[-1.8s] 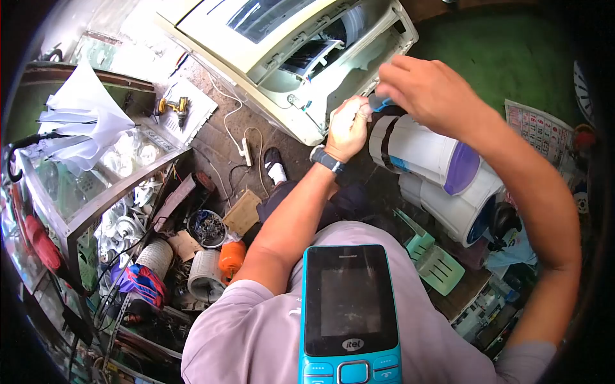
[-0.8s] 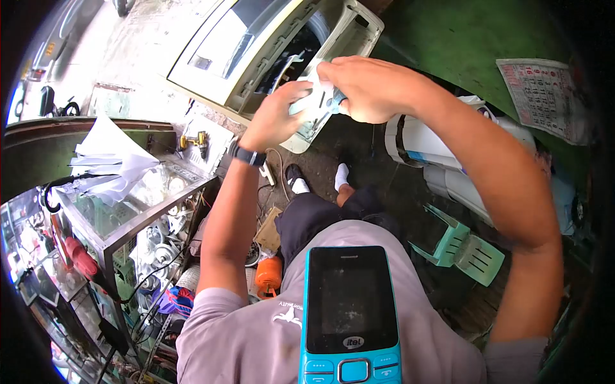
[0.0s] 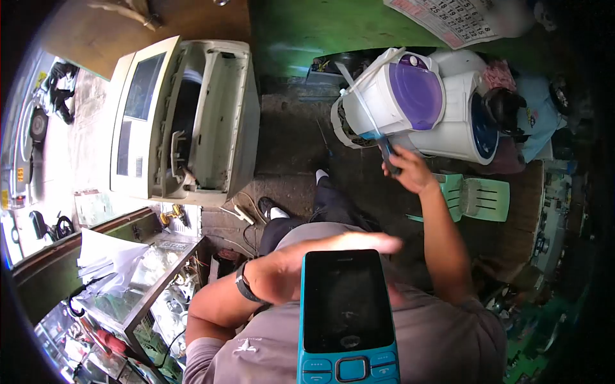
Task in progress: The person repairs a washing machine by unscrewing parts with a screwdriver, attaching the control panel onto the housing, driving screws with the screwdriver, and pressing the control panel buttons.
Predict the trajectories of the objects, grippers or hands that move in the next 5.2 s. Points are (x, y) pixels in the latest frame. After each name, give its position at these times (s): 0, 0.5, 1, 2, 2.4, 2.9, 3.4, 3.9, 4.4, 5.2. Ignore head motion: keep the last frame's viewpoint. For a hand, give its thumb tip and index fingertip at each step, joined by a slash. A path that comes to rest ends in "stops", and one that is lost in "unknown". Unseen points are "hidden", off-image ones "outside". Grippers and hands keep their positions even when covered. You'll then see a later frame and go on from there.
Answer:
teal itel mobile phone: (348, 322) (367, 178) (331, 165) (346, 156) (349, 123) (335, 86) (275, 100) (248, 64) (235, 45) (255, 88)
blue and black handled screwdriver: (387, 154) (422, 102) (421, 103) (425, 99) (425, 99) hidden hidden hidden hidden hidden
cream washing machine lid: (142, 115) (142, 115) (142, 115) (142, 115) (142, 115) (142, 115) (137, 114) (112, 109) (100, 115) (104, 118)
left hand: (253, 286)/(387, 237) (389, 80)/(412, 100) (340, 112)/(356, 120) (359, 108)/(370, 121) (344, 105)/(359, 101) (196, 153)/(187, 164) (172, 127)/(143, 103) (112, 118)/(98, 101) (86, 119)/(74, 112) (181, 125)/(173, 150)
right hand: (392, 156)/(382, 148) (416, 101)/(417, 103) (413, 86)/(423, 97) (425, 88)/(430, 92) (399, 121)/(377, 98) (344, 89)/(335, 71) (239, 98)/(217, 80) (214, 47)/(190, 39) (186, 42)/(162, 35) (202, 65)/(170, 64)

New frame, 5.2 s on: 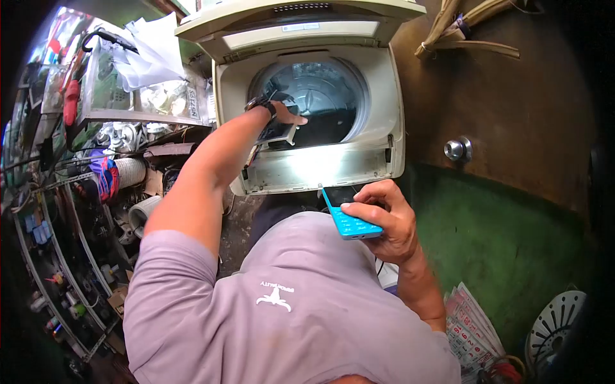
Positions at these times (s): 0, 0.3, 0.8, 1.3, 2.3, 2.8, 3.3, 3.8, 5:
teal itel mobile phone: (350, 213) (384, 222) (410, 231) (390, 260) (302, 272) (331, 258) (303, 239) (252, 246) (343, 278)
washing machine control panel: (278, 130) (283, 130) (298, 120) (284, 138) (198, 171) (213, 200) (213, 199) (212, 195) (174, 185)
left hand: (305, 124)/(280, 110) (301, 130)/(288, 116) (312, 116)/(304, 112) (276, 156)/(274, 103) (213, 151)/(205, 144) (196, 161)/(207, 166) (201, 169)/(215, 172) (205, 165)/(224, 164) (202, 180)/(184, 144)
right hand: (347, 230)/(345, 209) (376, 239)/(383, 219) (404, 245)/(411, 232) (380, 269)/(390, 259) (305, 279)/(297, 273) (333, 264)/(325, 256) (312, 248)/(297, 236) (258, 258)/(247, 241) (335, 286)/(343, 276)

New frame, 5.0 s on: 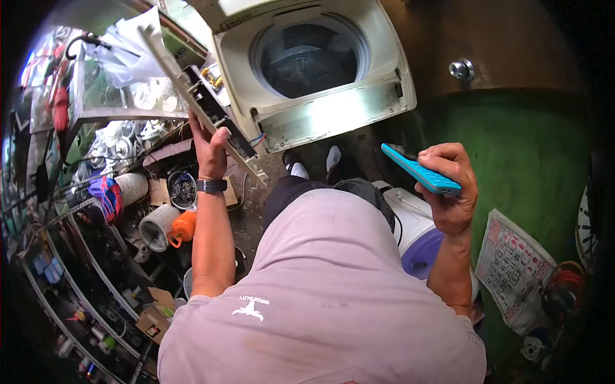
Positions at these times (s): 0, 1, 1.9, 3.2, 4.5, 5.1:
teal itel mobile phone: (420, 169) (437, 155) (425, 173) (351, 228) (380, 274) (333, 314)
washing machine control panel: (204, 104) (347, 105) (343, 107) stops
left hand: (223, 130)/(195, 103) (335, 134)/(361, 94) (329, 142)/(356, 104) (334, 146)/(336, 139) (304, 175)/(293, 172) (250, 151)/(247, 145)
right hand: (411, 186)/(422, 161) (474, 148)/(482, 131) (466, 182)/(477, 170) (424, 252)/(442, 237) (468, 280)/(481, 270) (376, 329)/(378, 341)

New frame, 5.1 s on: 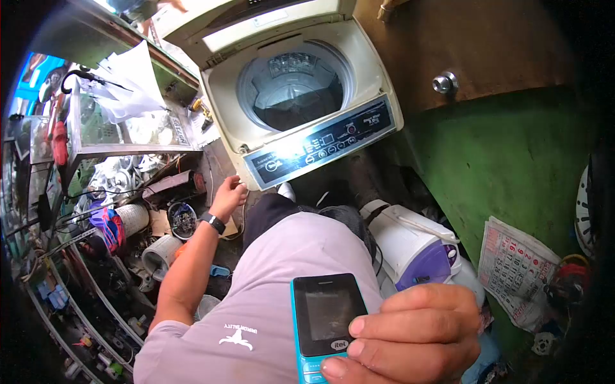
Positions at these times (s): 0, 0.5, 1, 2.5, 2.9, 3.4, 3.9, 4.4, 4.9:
teal itel mobile phone: (333, 336) (408, 260) stops
washing machine control panel: (322, 143) (321, 143) (319, 142) (321, 146) (323, 149) (328, 151) (333, 156) (330, 156) (327, 156)
left hand: (244, 185)/(241, 178) (258, 181)/(239, 172) (266, 175)/(243, 169) (266, 173)/(247, 168) (267, 173)/(249, 169) (261, 167)/(246, 172) (260, 168)/(248, 176) (259, 163)/(245, 169) (256, 154)/(245, 173)
right hand: (341, 354)/(337, 365) (440, 192)/(433, 145) (384, 119)/(393, 96) (381, 125)/(394, 102) (376, 116)/(394, 102) (378, 116)/(392, 101) (384, 113)/(399, 110) (379, 110)/(389, 105) (379, 108)/(389, 100)

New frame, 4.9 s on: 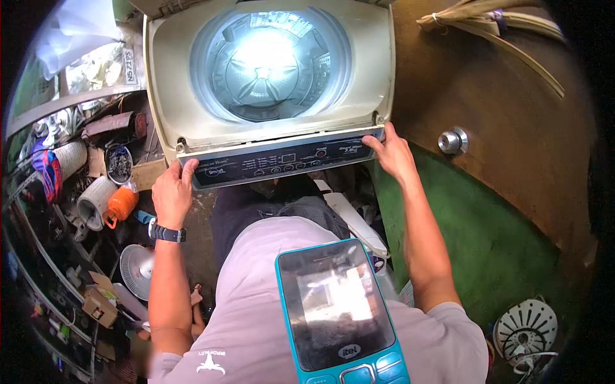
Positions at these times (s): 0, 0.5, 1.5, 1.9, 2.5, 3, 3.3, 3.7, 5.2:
washing machine control panel: (282, 159) (284, 155) (281, 139) (276, 142) (276, 131) (289, 145) (289, 142) (286, 143) (282, 150)
left hand: (194, 160)/(180, 176) (191, 158)/(179, 177) (201, 168)/(187, 170) (199, 165)/(180, 173) (193, 153)/(175, 162) (228, 188)/(214, 148) (223, 183)/(224, 147) (226, 191)/(222, 143) (302, 150)/(288, 116)
right hand: (366, 136)/(381, 126) (370, 135)/(378, 126) (365, 136)/(381, 119) (361, 132)/(373, 139) (358, 122)/(376, 115) (387, 119)/(399, 109) (361, 126)/(367, 107) (350, 140)/(372, 112) (350, 104)/(356, 81)

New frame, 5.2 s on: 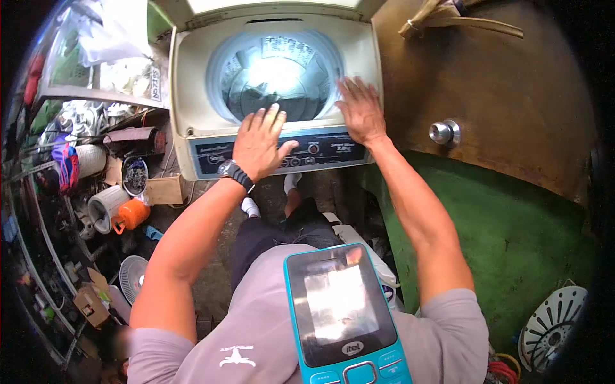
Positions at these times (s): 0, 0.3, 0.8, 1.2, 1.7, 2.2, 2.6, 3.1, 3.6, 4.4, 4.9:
blue and black handled screwdriver: hidden hidden hidden hidden hidden hidden hidden hidden (355, 316) (353, 312) (320, 303)
left hand: (294, 142)/(282, 112) (295, 143)/(283, 116) (305, 160)/(300, 122) (307, 167)/(302, 123) (305, 166)/(300, 123) (355, 158)/(361, 117) (342, 148)/(343, 105) (258, 182)/(260, 154) (275, 229)/(289, 217) (221, 277)/(222, 266) (32, 112)/(33, 98)
right hand: (338, 101)/(342, 82) (386, 52)/(383, 45) (405, 94)/(406, 85) (380, 126)/(388, 116) (363, 141)/(375, 131) (374, 117)/(385, 108) (379, 93)/(382, 80) (334, 154)/(341, 145) (336, 295)/(339, 297) (360, 299)/(362, 301) (315, 289)/(337, 284)

